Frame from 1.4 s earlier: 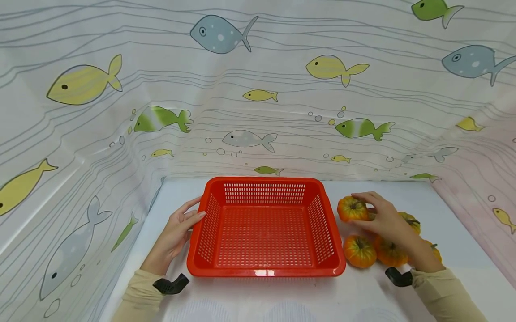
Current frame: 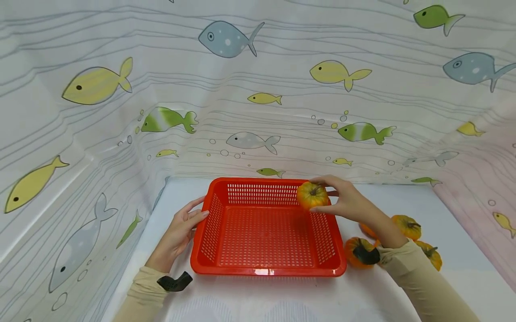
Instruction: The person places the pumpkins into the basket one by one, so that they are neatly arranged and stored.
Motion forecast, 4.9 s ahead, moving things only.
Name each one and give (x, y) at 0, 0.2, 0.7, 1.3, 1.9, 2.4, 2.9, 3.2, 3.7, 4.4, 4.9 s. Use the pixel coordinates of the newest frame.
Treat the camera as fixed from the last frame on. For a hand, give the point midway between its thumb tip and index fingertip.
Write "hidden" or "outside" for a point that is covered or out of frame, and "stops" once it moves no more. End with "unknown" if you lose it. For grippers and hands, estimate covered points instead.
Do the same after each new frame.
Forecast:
small orange pumpkin: (312, 195) (304, 196) (290, 194) (269, 197) (252, 203) (244, 207) (242, 211) stops
right hand: (306, 197) (297, 197) (282, 195) (262, 200) (243, 205) (236, 208) (235, 212) (234, 213) (235, 214) (236, 212) (239, 205)

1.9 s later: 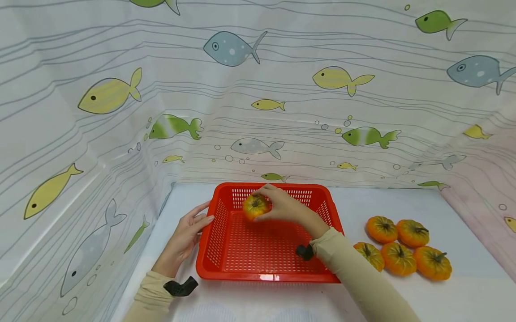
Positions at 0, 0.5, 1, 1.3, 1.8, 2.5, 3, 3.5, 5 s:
small orange pumpkin: (256, 207) (249, 212) (247, 215) stops
right hand: (248, 210) (241, 213) (240, 217) (239, 218) (240, 219) (241, 217) (244, 210) (246, 204) (269, 201)

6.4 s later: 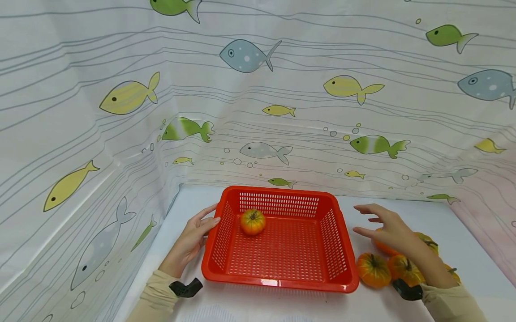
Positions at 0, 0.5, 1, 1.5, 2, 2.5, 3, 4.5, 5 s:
small orange pumpkin: (388, 242) (388, 242) (388, 242) (387, 239) (385, 236) (383, 228) (375, 221) (343, 207) (324, 208)
right hand: (351, 219) (374, 229) (377, 234) (377, 237) (375, 234) (374, 227) (370, 220) (339, 204) (319, 206)

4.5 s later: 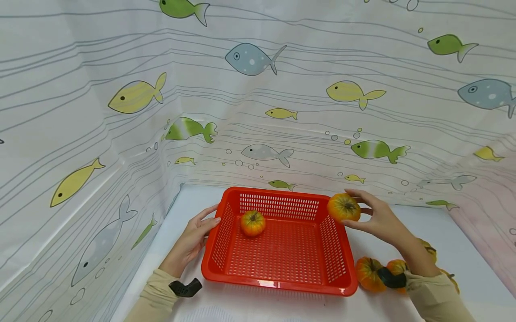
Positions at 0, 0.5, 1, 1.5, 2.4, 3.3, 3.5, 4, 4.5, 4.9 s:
small orange pumpkin: (343, 209) (325, 210) (312, 209) (299, 209) (283, 218) (278, 223) stops
right hand: (339, 207) (319, 209) (306, 208) (292, 209) (277, 218) (271, 223) stops

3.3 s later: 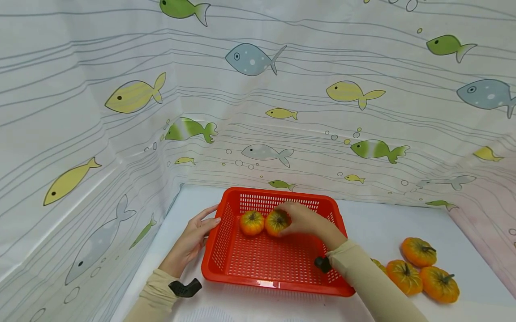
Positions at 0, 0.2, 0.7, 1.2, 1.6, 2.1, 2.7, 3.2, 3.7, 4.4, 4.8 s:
right hand: (271, 223) (271, 224) (270, 225) (270, 225) (270, 225) (271, 219) (283, 213) (293, 209) (310, 208) (349, 216) (371, 226)

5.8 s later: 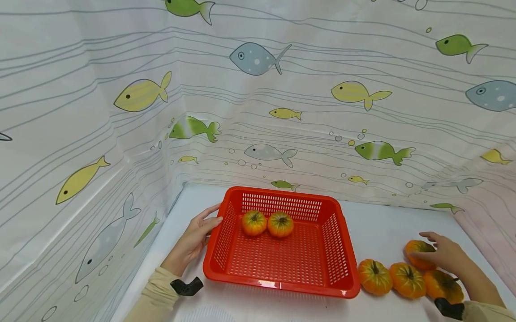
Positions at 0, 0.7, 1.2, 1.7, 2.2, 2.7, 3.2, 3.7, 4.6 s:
small orange pumpkin: (421, 255) (420, 254) (415, 245) (400, 234) (382, 226) (365, 221) (348, 217) (331, 216) (313, 218)
right hand: (412, 247) (414, 251) (407, 241) (393, 231) (374, 223) (358, 217) (339, 215) (323, 216) (305, 219)

